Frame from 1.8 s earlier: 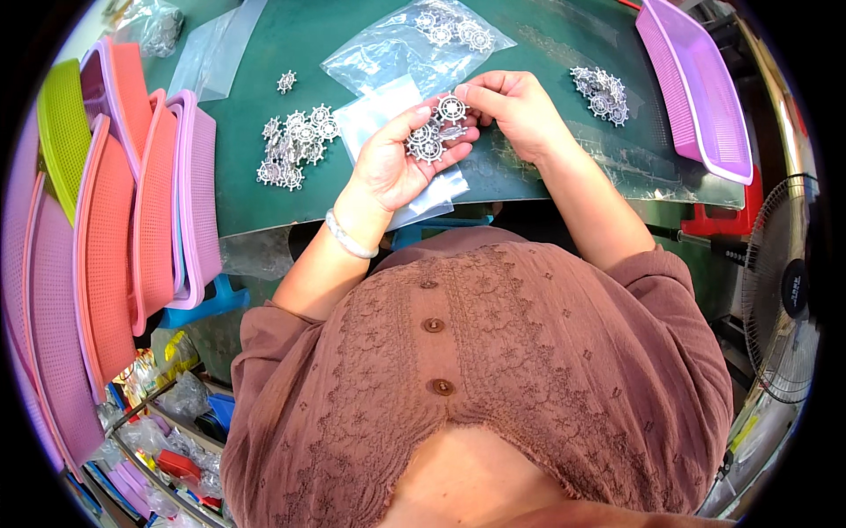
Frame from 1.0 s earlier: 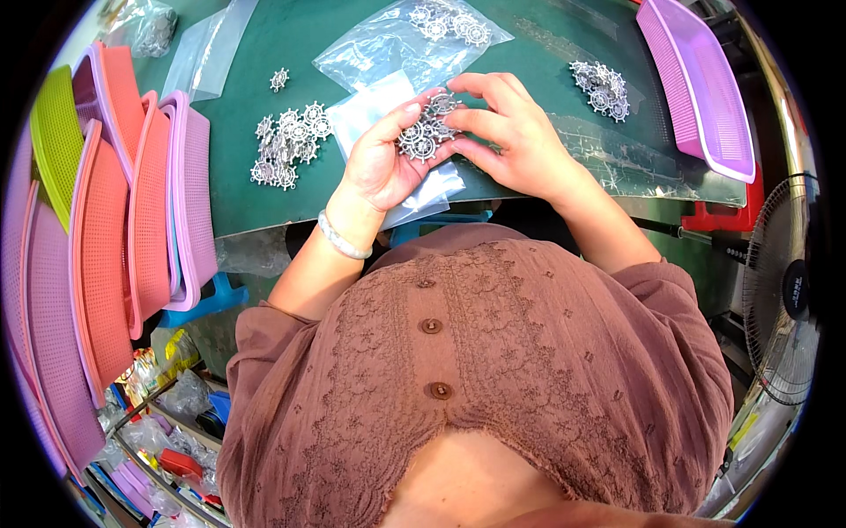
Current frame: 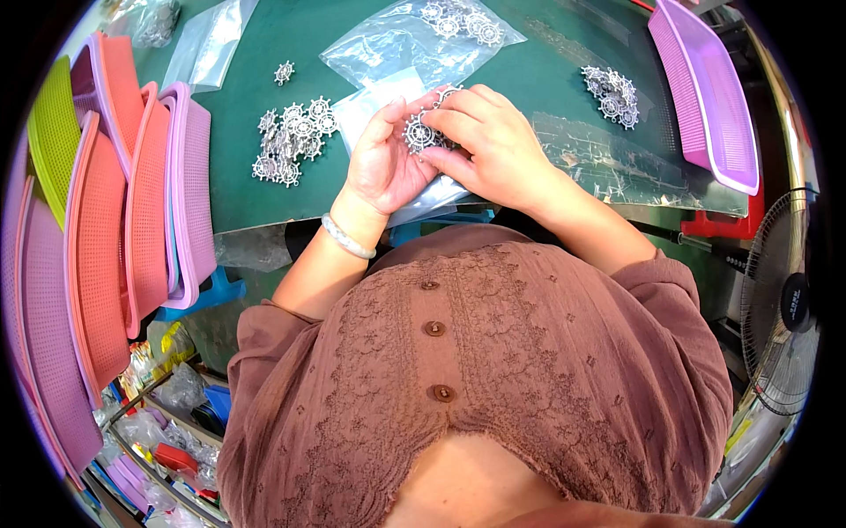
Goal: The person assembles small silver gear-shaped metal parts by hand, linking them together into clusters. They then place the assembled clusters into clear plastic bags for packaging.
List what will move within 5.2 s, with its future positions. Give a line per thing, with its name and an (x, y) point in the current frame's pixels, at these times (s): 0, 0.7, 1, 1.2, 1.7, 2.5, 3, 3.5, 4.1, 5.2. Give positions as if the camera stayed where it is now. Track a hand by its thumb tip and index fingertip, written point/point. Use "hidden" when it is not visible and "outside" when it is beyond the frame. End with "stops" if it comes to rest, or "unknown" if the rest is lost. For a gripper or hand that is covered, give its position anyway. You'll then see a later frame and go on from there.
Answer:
left hand: (398, 98)/(444, 90) (405, 99)/(445, 91) (406, 102)/(444, 90) (405, 102)/(444, 90) (384, 93)/(443, 92) (377, 92)/(433, 92) (378, 92)/(432, 91) (377, 92)/(433, 88) (383, 94)/(445, 94) (364, 93)/(436, 89)
right hand: (437, 151)/(433, 122) (479, 94)/(472, 100) (479, 96)/(473, 99) (477, 95)/(475, 87) (443, 116)/(427, 95) (469, 103)/(468, 100) (474, 96)/(473, 92) (475, 92)/(471, 87) (449, 83)/(447, 82) (440, 146)/(420, 120)

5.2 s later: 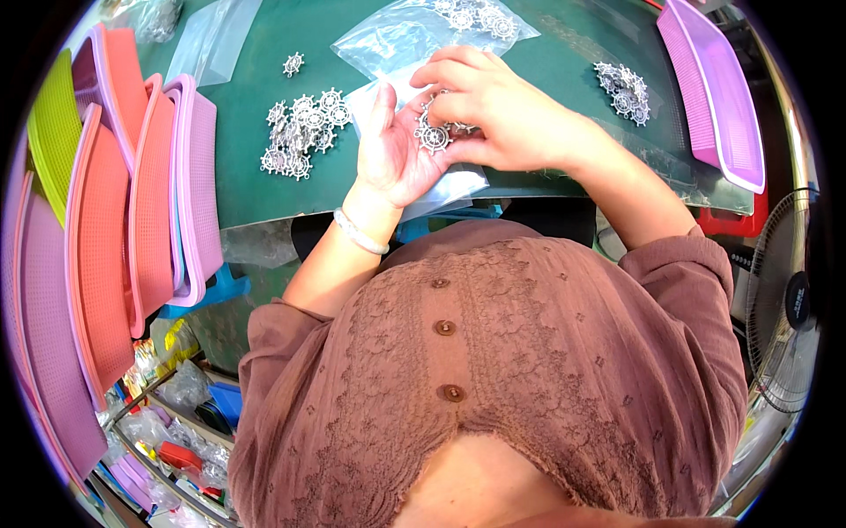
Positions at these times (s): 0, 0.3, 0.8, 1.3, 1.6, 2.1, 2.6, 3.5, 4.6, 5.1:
handful of silver wheel-shaped parts: (438, 127) (436, 121) (451, 107) (452, 107) (440, 112) (440, 113) (438, 120) (460, 100) (456, 103) (449, 105)
left hand: (377, 85)/(451, 82) (377, 83)/(450, 79) (380, 80)/(450, 83) (381, 80)/(453, 82) (380, 82)/(453, 80) (382, 83)/(454, 79) (380, 85)/(451, 84) (394, 82)/(455, 82) stops
right hand: (455, 139)/(436, 113) (453, 145)/(447, 120) (477, 92)/(482, 89) (476, 93)/(474, 77) (447, 134)/(442, 104) (445, 138)/(437, 101) (443, 137)/(427, 107) (482, 67)/(481, 67) (484, 90)/(486, 85) (477, 100)/(471, 92)

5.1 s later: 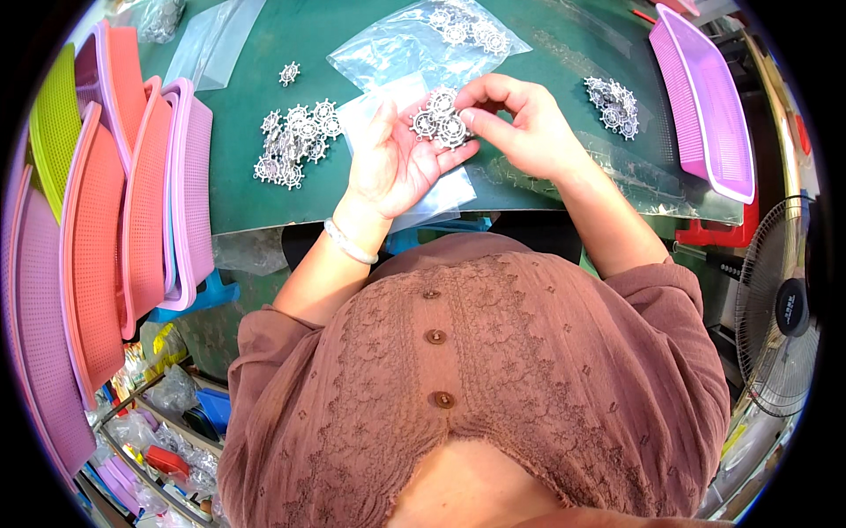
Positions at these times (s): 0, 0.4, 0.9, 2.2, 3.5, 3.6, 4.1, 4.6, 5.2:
handful of silver wheel-shaped parts: (440, 119) (422, 124) (347, 151) (409, 134) hidden hidden (617, 25) (601, 18) (583, 9)
small clear plastic bag: (404, 148) (404, 148) (401, 165) (419, 170) outside outside outside outside outside
left hand: (387, 94)/(443, 92) (411, 116)/(426, 94) (345, 151)/(352, 124) (404, 104)/(433, 83) outside outside outside (292, 85)/(287, 70) (290, 144)/(259, 102)
right hand: (468, 115)/(462, 106) (469, 120)/(468, 110) (420, 129)/(425, 126) (393, 135)/(408, 119) outside/(471, 1) outside outside outside (317, 180)/(290, 111)

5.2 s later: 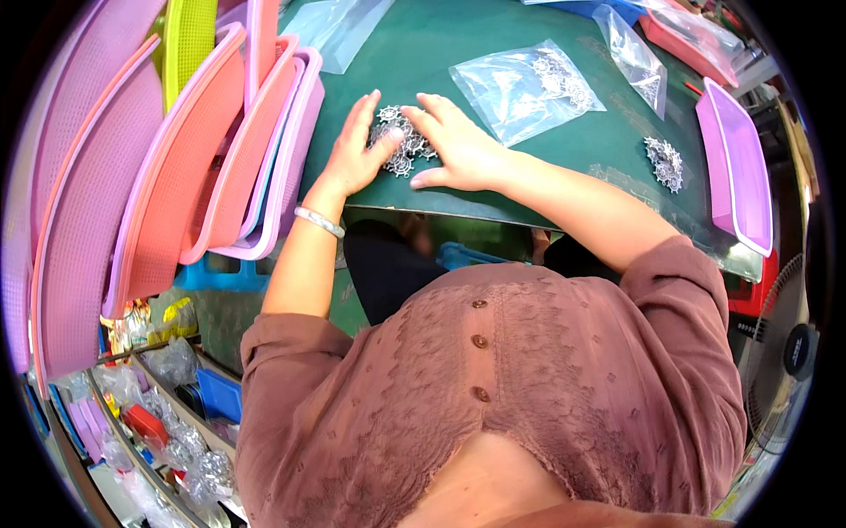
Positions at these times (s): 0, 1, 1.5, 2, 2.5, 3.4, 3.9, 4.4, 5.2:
pile of silver wheel-shaped parts: (400, 140) (427, 125) (419, 127) (395, 119) (410, 127) stops
empty clear plastic bag: hidden outside outside outside outside outside (416, 12) (449, 2) outside
left hand: (397, 140)/(376, 96) (450, 150)/(440, 112) (436, 142)/(430, 119) (410, 121)/(398, 103) (410, 130)/(406, 106) (365, 26)/(399, 46) (369, 5)/(372, 9) (436, 6)/(430, 3) outside
right hand: (417, 178)/(409, 110) (446, 3)/(441, 0) outside outside outside outside (493, 61)/(490, 30) outside outside

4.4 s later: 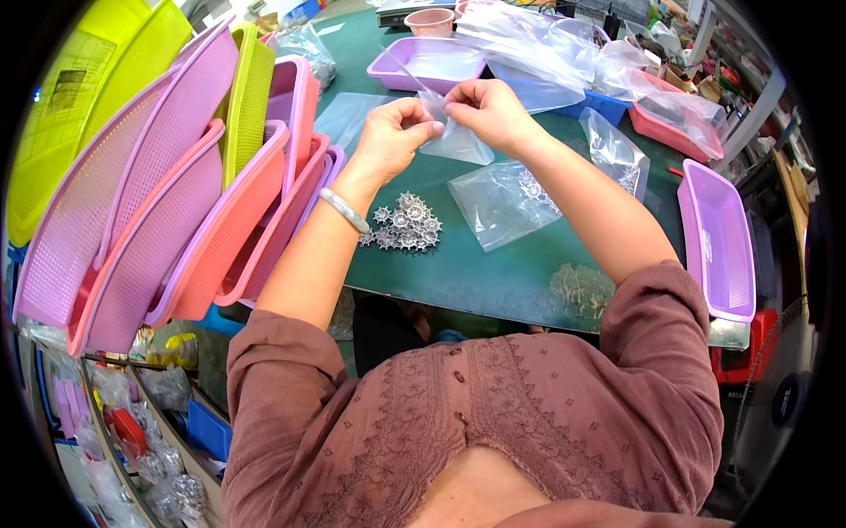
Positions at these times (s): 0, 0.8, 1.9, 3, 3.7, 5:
empty clear plastic bag: (447, 127) (539, 56) hidden hidden hidden hidden
folded clear plastic bag: (346, 119) (346, 119) (424, 33) (503, 39) hidden hidden
stack of large clear plastic bags: (526, 48) (526, 48) (526, 48) (526, 48) (538, 47) (510, 26)
left hand: (438, 128)/(433, 125) (501, 118)/(504, 119) (421, 4)/(421, 13) (450, 31)/(444, 30) (516, 82)/(517, 85) (497, 42)/(498, 33)
right hand: (448, 108)/(447, 107) (598, 28)/(599, 26) (557, 56)/(558, 57) (545, 97)/(545, 56) (578, 38)/(563, 26) (527, 63)/(526, 52)

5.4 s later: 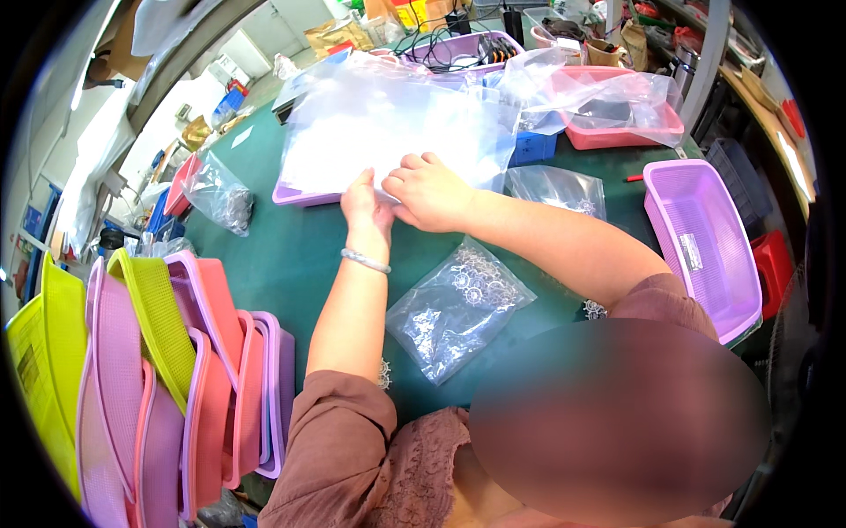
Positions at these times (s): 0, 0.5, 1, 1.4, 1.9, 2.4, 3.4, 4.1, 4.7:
stack of large clear plastic bags: (390, 132) (379, 130) (373, 139) (357, 151) (319, 148) (217, 160) (262, 146) (312, 143) (319, 158)
empty clear plastic bag: hidden hidden hidden hidden hidden (334, 163) hidden (327, 180) (339, 227)
left hand: (367, 168)/(372, 169) (326, 165)/(317, 139) (332, 174)/(316, 153) (321, 185)/(298, 156) (291, 157)/(285, 143) (193, 169)/(183, 164) (246, 170)/(251, 166) (277, 171)/(279, 168) (296, 177)/(266, 145)
right hand: (401, 212)/(396, 187) (440, 111)/(433, 42) (435, 127)/(423, 115) (429, 129)/(415, 86) (352, 85)/(347, 77) (366, 159)/(352, 141) (370, 141)/(365, 128) (347, 186)/(352, 185) (390, 180)/(380, 176)

